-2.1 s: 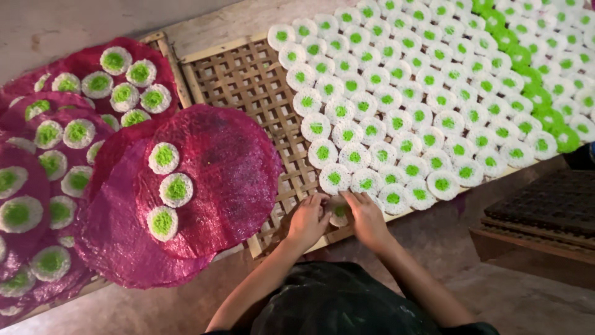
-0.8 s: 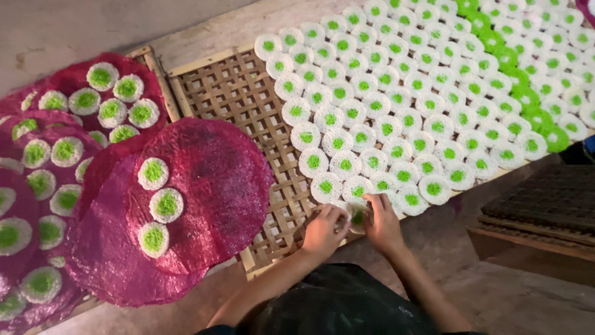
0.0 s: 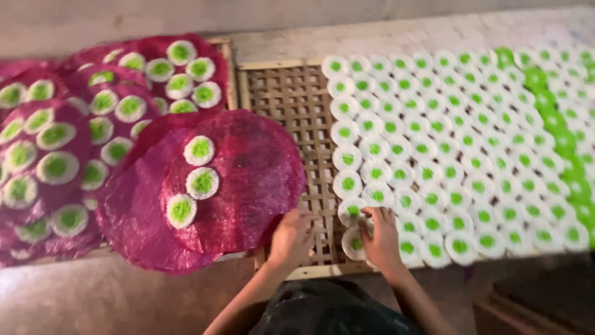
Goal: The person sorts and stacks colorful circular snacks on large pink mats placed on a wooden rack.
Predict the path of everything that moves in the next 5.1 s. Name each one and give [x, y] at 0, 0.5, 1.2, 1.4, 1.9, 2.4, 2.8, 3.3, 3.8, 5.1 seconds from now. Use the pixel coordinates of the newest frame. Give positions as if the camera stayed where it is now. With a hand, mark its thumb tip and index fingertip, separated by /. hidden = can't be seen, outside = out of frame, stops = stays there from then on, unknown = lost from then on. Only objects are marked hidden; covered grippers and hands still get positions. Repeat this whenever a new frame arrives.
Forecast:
white snack with green center: [199, 150] [202, 150] [278, 85] [307, 80] [300, 55] stops
white snack with green center: [202, 182] [207, 181] [197, 177] [198, 136] [246, 73] [274, 62] [262, 47] [262, 47] [262, 47] [279, 69]
white snack with green center: [181, 210] [181, 210] [181, 210] [181, 210] [181, 210] [181, 210] [187, 179] [192, 169] [202, 159] [252, 63]
round pink mat: [234, 181] [234, 181] [234, 181] [234, 181] [234, 181] [234, 181] [238, 167] [242, 158] [239, 145] [58, 147]
left hand: [313, 228]/[315, 217] [206, 182]/[192, 172] [198, 167]/[199, 164] [202, 136]/[203, 134] [259, 91]/[254, 84] [187, 158]/[170, 147] [173, 184]/[160, 176] [180, 173]/[175, 172] [182, 161]/[187, 162] [51, 207]/[36, 211]
right hand: [358, 222]/[360, 210] [218, 163]/[212, 157] [282, 78]/[279, 79] [311, 78]/[312, 69] [268, 77]/[268, 92] [295, 76]/[293, 69] [313, 66]/[309, 62] [264, 79]/[261, 71] [194, 161]/[201, 153] [293, 67]/[289, 61]

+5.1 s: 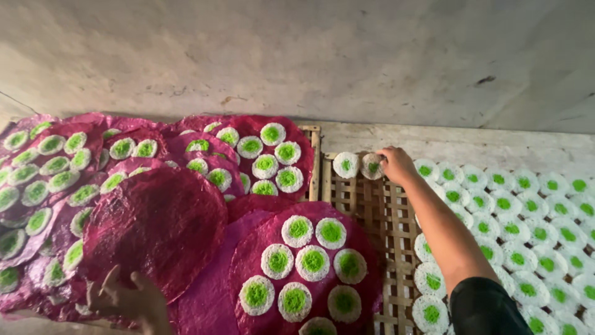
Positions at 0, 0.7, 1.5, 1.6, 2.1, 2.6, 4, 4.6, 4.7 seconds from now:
white snack with green center: [331, 233] [333, 224] [401, 193] [404, 194] [409, 189] stops
white snack with green center: [297, 231] [297, 231] [327, 219] [332, 216] [364, 199] [379, 184] stops
white snack with green center: [312, 262] [312, 262] [312, 262] [312, 262] [316, 261] [319, 259] [361, 185] stops
white snack with green center: [277, 261] [277, 261] [277, 261] [277, 261] [277, 261] [277, 261] [323, 213] [334, 179] [334, 180]
left hand: [133, 273]/[121, 275] [291, 237]/[284, 223] [322, 214]/[314, 204] [331, 212]/[322, 200] [344, 227]/[336, 211] [315, 259]/[312, 250] [323, 247]/[312, 233] [293, 288]/[290, 280] [299, 293]/[295, 287]
right hand: [382, 161]/[378, 154] [336, 235]/[328, 218] [408, 189]/[411, 182] [410, 189]/[414, 181] [368, 194]/[368, 189] [383, 186]/[388, 171] [328, 209]/[326, 204] [337, 178]/[339, 161] [336, 189]/[338, 176]

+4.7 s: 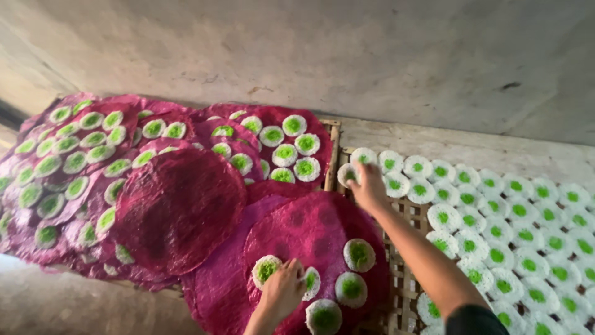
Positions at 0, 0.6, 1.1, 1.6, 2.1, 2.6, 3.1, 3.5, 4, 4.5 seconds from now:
white snack with green center: [308, 283] [406, 235] [422, 218] [421, 216] stops
white snack with green center: [359, 255] [367, 265] [366, 263] [405, 212] [402, 207] [394, 207] stops
white snack with green center: [351, 289] [351, 289] [351, 289] [362, 285] [363, 292] [411, 255] [412, 240] stops
white snack with green center: [323, 317] [323, 317] [323, 317] [323, 317] [323, 317] [327, 320] [330, 322] [377, 316] [406, 266] [407, 267]
left hand: [303, 281]/[300, 275] [365, 264]/[364, 246] [359, 263]/[354, 253] [358, 287]/[359, 263] [355, 291]/[354, 280] [366, 301]/[359, 277] [324, 318]/[324, 303] [374, 324]/[371, 314] [258, 267]/[243, 253] [261, 254]/[261, 254]
right hand: [349, 186]/[352, 174] [409, 237]/[409, 227] [407, 227]/[414, 217] [403, 215]/[405, 205] [396, 228]/[397, 222] [410, 253]/[408, 244] [413, 240]/[420, 220] [383, 313]/[376, 314] [411, 264]/[412, 248] [363, 259]/[367, 245]

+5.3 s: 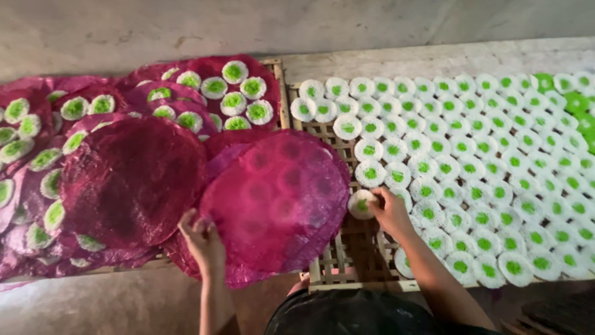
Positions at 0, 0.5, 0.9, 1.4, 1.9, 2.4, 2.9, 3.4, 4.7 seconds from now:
round pink mat: [275, 200] [121, 207] [131, 197] stops
white snack with green center: [363, 204] [377, 201] [379, 202] [382, 204] [382, 204] [382, 204] hidden hidden hidden
round pink mat: hidden [289, 199] [289, 199] [297, 195] [243, 212] [249, 209] stops
white snack with green center: hidden [219, 178] [219, 178] [219, 178] [219, 178] [219, 178] [219, 178] [219, 178] [254, 160]
white snack with green center: hidden [293, 156] [293, 156] [293, 156] [293, 156] [293, 156] [293, 156] [253, 164] [312, 132]
white snack with green center: hidden [322, 164] [322, 164] [322, 164] [322, 164] [286, 177] [327, 151] [326, 129] [333, 131]
left hand: [209, 225]/[198, 213] [53, 248]/[33, 229] [123, 230]/[121, 232] [242, 203]/[231, 196] [192, 214]/[164, 207] [280, 177]/[273, 161] [271, 168]/[257, 151] [251, 170]/[242, 165] [259, 166]/[248, 162]
right hand: [368, 203]/[373, 192] [385, 197]/[389, 184] [346, 200]/[349, 189] [338, 199]/[340, 186] [333, 188]/[332, 180] [323, 191]/[323, 184] [329, 152]/[328, 151] [330, 130]/[330, 120] [294, 145]/[288, 145]

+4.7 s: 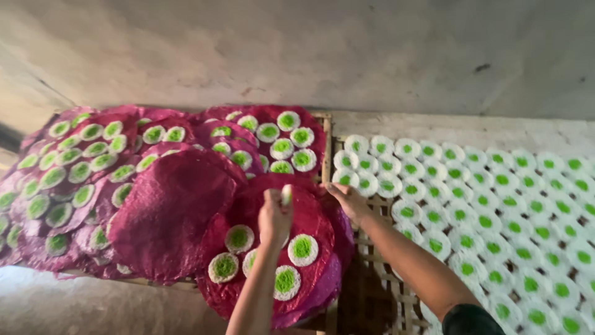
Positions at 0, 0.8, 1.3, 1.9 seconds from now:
white snack with green center: [286, 196] [384, 204] [383, 203] hidden
white snack with green center: [302, 249] [307, 250] [340, 243] [357, 198]
left hand: [290, 203]/[282, 197] [295, 249]/[298, 239] [333, 247]/[327, 237] [275, 236]/[265, 225]
right hand: [328, 187]/[323, 186] [388, 200]/[390, 192] [347, 236]/[340, 234] [361, 195]/[358, 179]

